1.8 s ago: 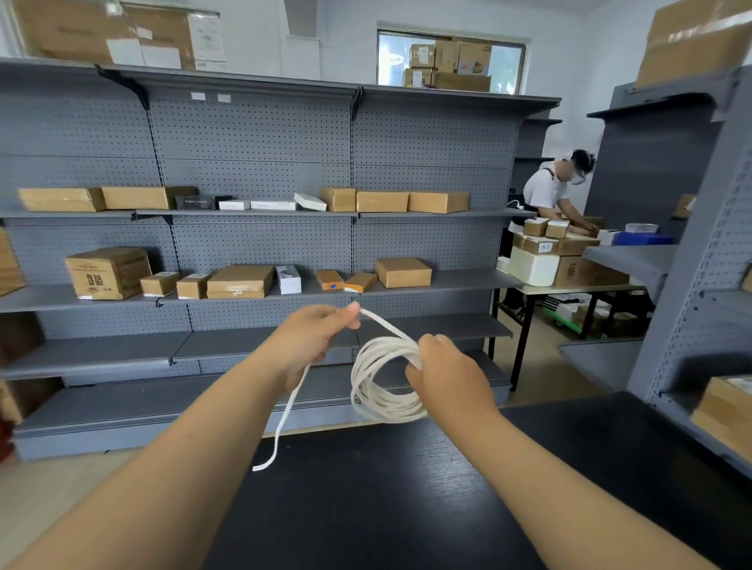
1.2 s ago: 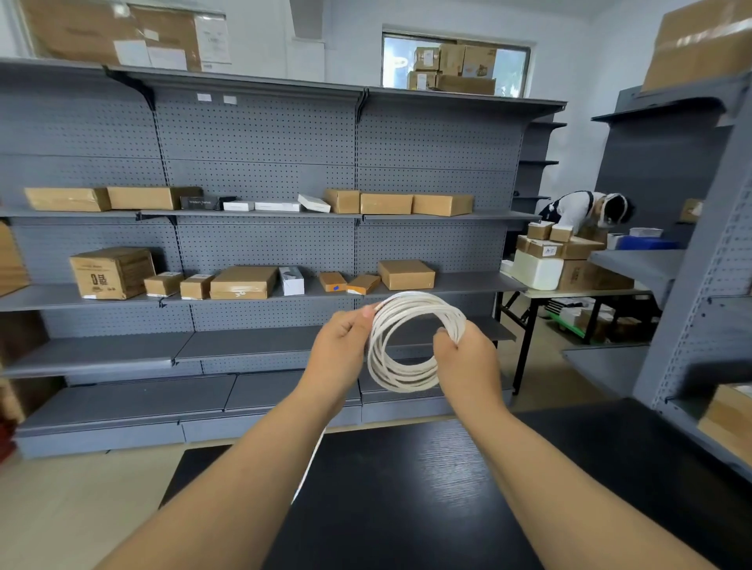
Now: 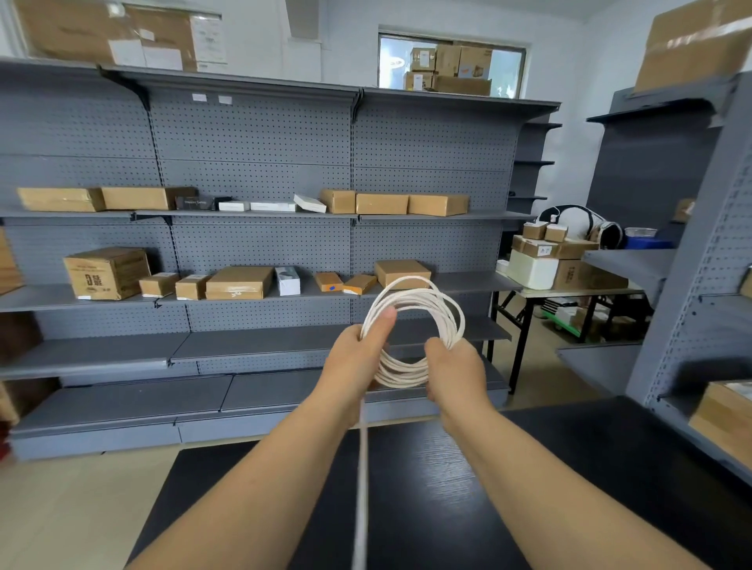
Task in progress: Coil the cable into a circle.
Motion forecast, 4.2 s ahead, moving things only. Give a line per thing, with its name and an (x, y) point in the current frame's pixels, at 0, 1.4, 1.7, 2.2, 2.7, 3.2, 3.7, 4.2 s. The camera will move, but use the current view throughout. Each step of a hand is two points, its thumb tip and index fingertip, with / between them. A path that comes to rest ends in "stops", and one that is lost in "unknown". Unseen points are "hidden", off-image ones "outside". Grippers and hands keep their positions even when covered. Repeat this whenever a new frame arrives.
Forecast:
white cable: (412, 334) (403, 381) (397, 380) (399, 355) (403, 363) (385, 367) (393, 375) (391, 359)
left hand: (390, 304)/(391, 336) (387, 337)/(375, 327) (389, 348)/(391, 349) (368, 341)/(379, 366) (378, 346)/(386, 360) (355, 343)/(358, 361) (371, 341)/(363, 359) (377, 334)/(366, 350)
right hand: (432, 346)/(428, 356) (416, 347)/(428, 354) (413, 343)/(421, 355) (422, 338)/(411, 346) (421, 354)/(413, 363) (389, 375)/(396, 379) (398, 365)/(403, 366) (412, 345)/(412, 358)

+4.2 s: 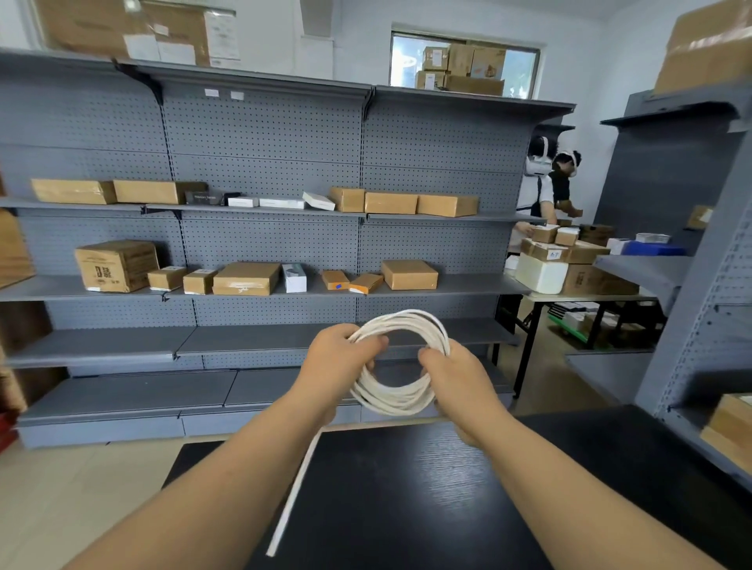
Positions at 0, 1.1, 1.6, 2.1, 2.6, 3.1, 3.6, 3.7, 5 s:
white cable: (399, 362) (387, 409) (398, 372) (392, 388) (390, 379) (390, 384) (398, 377) (398, 380) (381, 389)
left hand: (386, 335)/(374, 352) (402, 368)/(388, 374) (388, 338)/(381, 347) (386, 348)/(380, 357) (370, 329)/(374, 361) (358, 331)/(369, 361) (368, 327)/(386, 355) (360, 325)/(382, 355) (353, 311)/(361, 361)
right hand: (422, 348)/(422, 361) (408, 383)/(406, 383) (425, 344)/(425, 357) (417, 346)/(418, 359) (424, 348)/(423, 359) (420, 352)/(420, 369) (431, 350)/(426, 365) (424, 353)/(419, 369) (392, 349)/(396, 353)

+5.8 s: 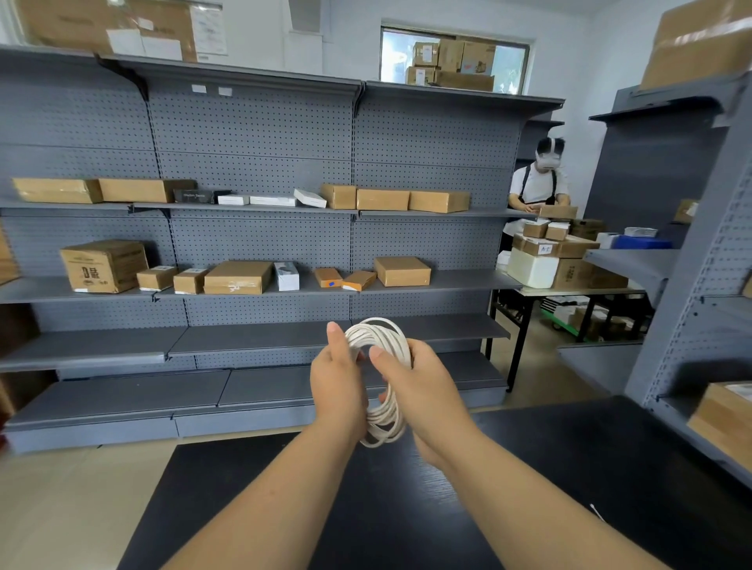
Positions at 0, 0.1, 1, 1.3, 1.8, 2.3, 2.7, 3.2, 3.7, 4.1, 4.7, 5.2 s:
white cable: (378, 381) (378, 383) (383, 389) (390, 391) (395, 405) (389, 401) (379, 388) (374, 385) (381, 413) (371, 420) (362, 413) (373, 418)
left hand: (329, 321)/(367, 356) (331, 321)/(364, 358) (361, 323)/(368, 287) (387, 358)/(384, 330) (433, 453)/(371, 332) (428, 433)/(368, 337) (406, 406)/(367, 335) (402, 384)/(385, 358) (407, 411)/(404, 396) (398, 422)/(401, 411) (386, 416)/(388, 406) (399, 427)/(401, 414)
right hand: (371, 348)/(374, 344) (377, 345)/(371, 350) (382, 352)/(383, 362) (387, 345)/(386, 354) (391, 357)/(387, 368) (369, 359)/(370, 368) (361, 354)/(357, 361) (387, 325)/(388, 318) (358, 369)/(366, 367) (343, 382)/(354, 371) (335, 376)/(343, 366) (344, 366)/(359, 366)

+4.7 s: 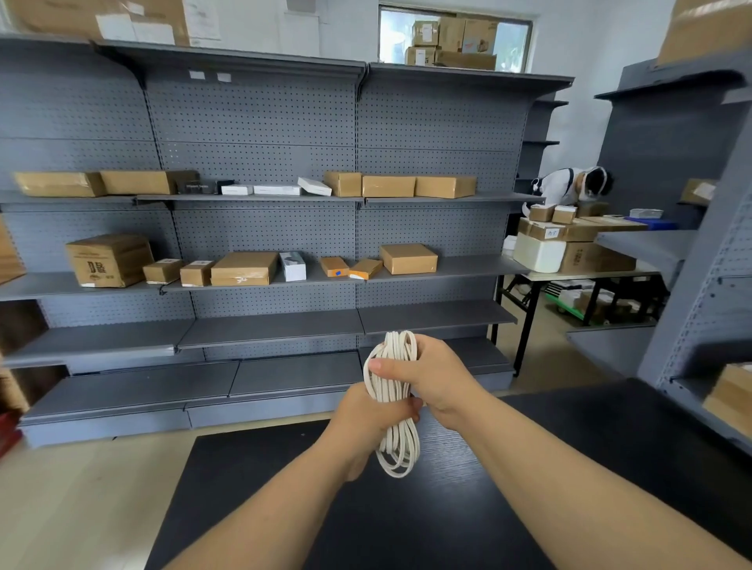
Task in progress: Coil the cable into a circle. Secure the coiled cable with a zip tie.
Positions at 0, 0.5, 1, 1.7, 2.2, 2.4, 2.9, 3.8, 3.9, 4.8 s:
white cable: (394, 403) (404, 408) (457, 418) (556, 455) (568, 474) (564, 476) (513, 449) (350, 434) (337, 434) (317, 407)
white zip tie: hidden hidden hidden (661, 516) (638, 514) (630, 514) (548, 435) (332, 375) (315, 378) (341, 392)
left hand: (417, 405)/(418, 395) (431, 416)/(431, 403) (474, 423)/(477, 418) (570, 457)/(569, 460) (582, 476)/(579, 475) (578, 477)/(576, 478) (525, 450)/(524, 446) (374, 438)/(368, 427) (365, 439)/(361, 422) (342, 399)/(341, 395)
right hand: (366, 366)/(373, 356) (373, 357)/(387, 356) (427, 367)/(440, 369) (633, 456)/(630, 473) (657, 524)/(647, 523) (648, 519)/(636, 517) (534, 418)/(531, 416) (360, 402)/(345, 385) (349, 399)/(339, 374) (343, 403)/(342, 387)

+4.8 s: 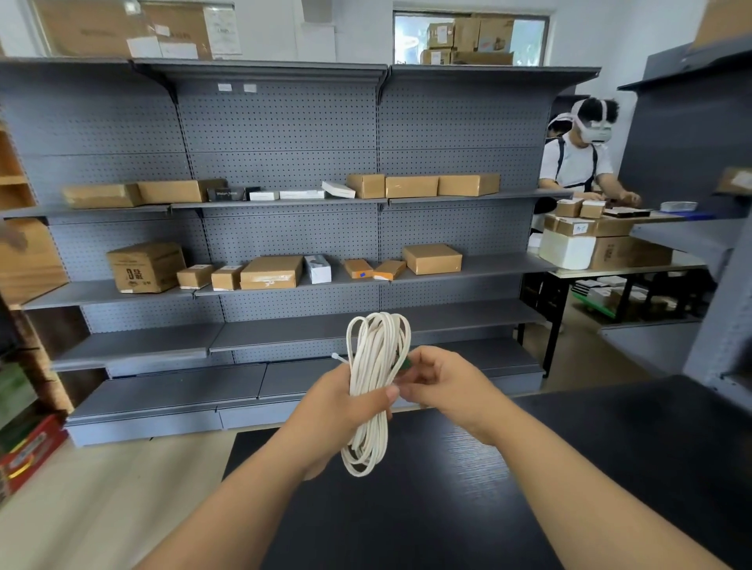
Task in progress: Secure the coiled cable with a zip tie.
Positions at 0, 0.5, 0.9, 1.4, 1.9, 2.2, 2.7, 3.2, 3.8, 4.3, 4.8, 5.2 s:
white cable: (372, 393) (355, 388) (381, 434) (396, 441) (387, 434) stops
white zip tie: (397, 377) (382, 375) (414, 412) (388, 398) (376, 401) (376, 398) (374, 394) (370, 397) (377, 397) (376, 392) stops
left hand: (397, 385)/(396, 381) (375, 379)/(373, 385) (403, 419)/(402, 429) (422, 426)/(425, 433) (409, 421)/(411, 433) (409, 416)/(407, 429) (403, 417)/(395, 426) (406, 411)/(407, 424) (410, 414)/(402, 425) (402, 415)/(401, 413) (416, 411)/(400, 356) (409, 412)/(408, 391)
right hand: (395, 392)/(392, 376) (422, 380)/(398, 370) (395, 382)/(382, 384) (396, 399)/(389, 393) (393, 399)/(389, 402) (391, 395)/(388, 398) (385, 398)/(376, 399) (391, 391)/(386, 394) (389, 388)/(384, 392) (378, 394)/(380, 393) (393, 389)/(379, 385) (395, 393)/(385, 395)

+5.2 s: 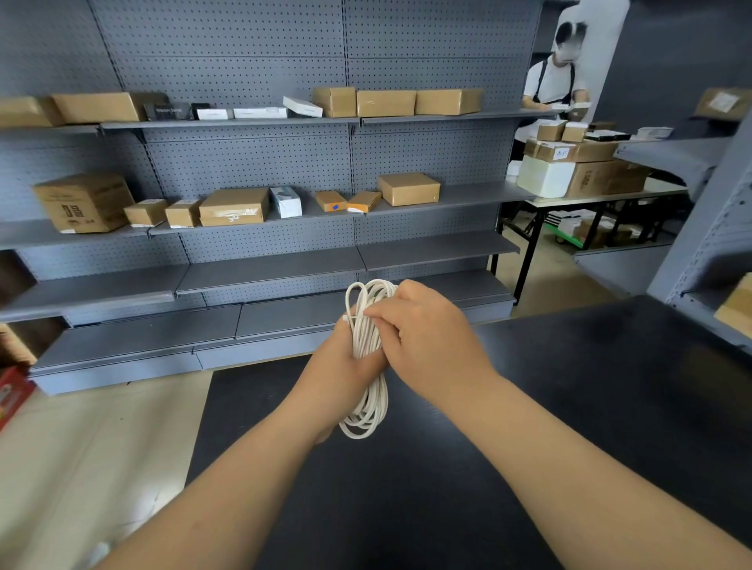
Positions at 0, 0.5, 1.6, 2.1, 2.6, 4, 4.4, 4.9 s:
white cable: (368, 358) (370, 357) (350, 339) (310, 352) (309, 363) (415, 412) (469, 476) (473, 469)
white zip tie: (355, 316) (356, 317) (327, 275) (293, 292) (292, 298) (428, 365) (494, 481) (497, 479)
left hand: (395, 337)/(394, 315) (393, 338)/(387, 330) (379, 315)/(375, 293) (347, 326)/(335, 286) (349, 336)/(338, 310) (453, 411)/(445, 380) (495, 478)/(489, 470) (491, 461)/(472, 465)
right hand: (379, 318)/(368, 322) (377, 327)/(364, 322) (334, 276)/(319, 267) (314, 281)/(304, 285) (308, 291)/(294, 294) (438, 364)/(428, 350) (490, 439)/(486, 433) (491, 438)/(488, 433)

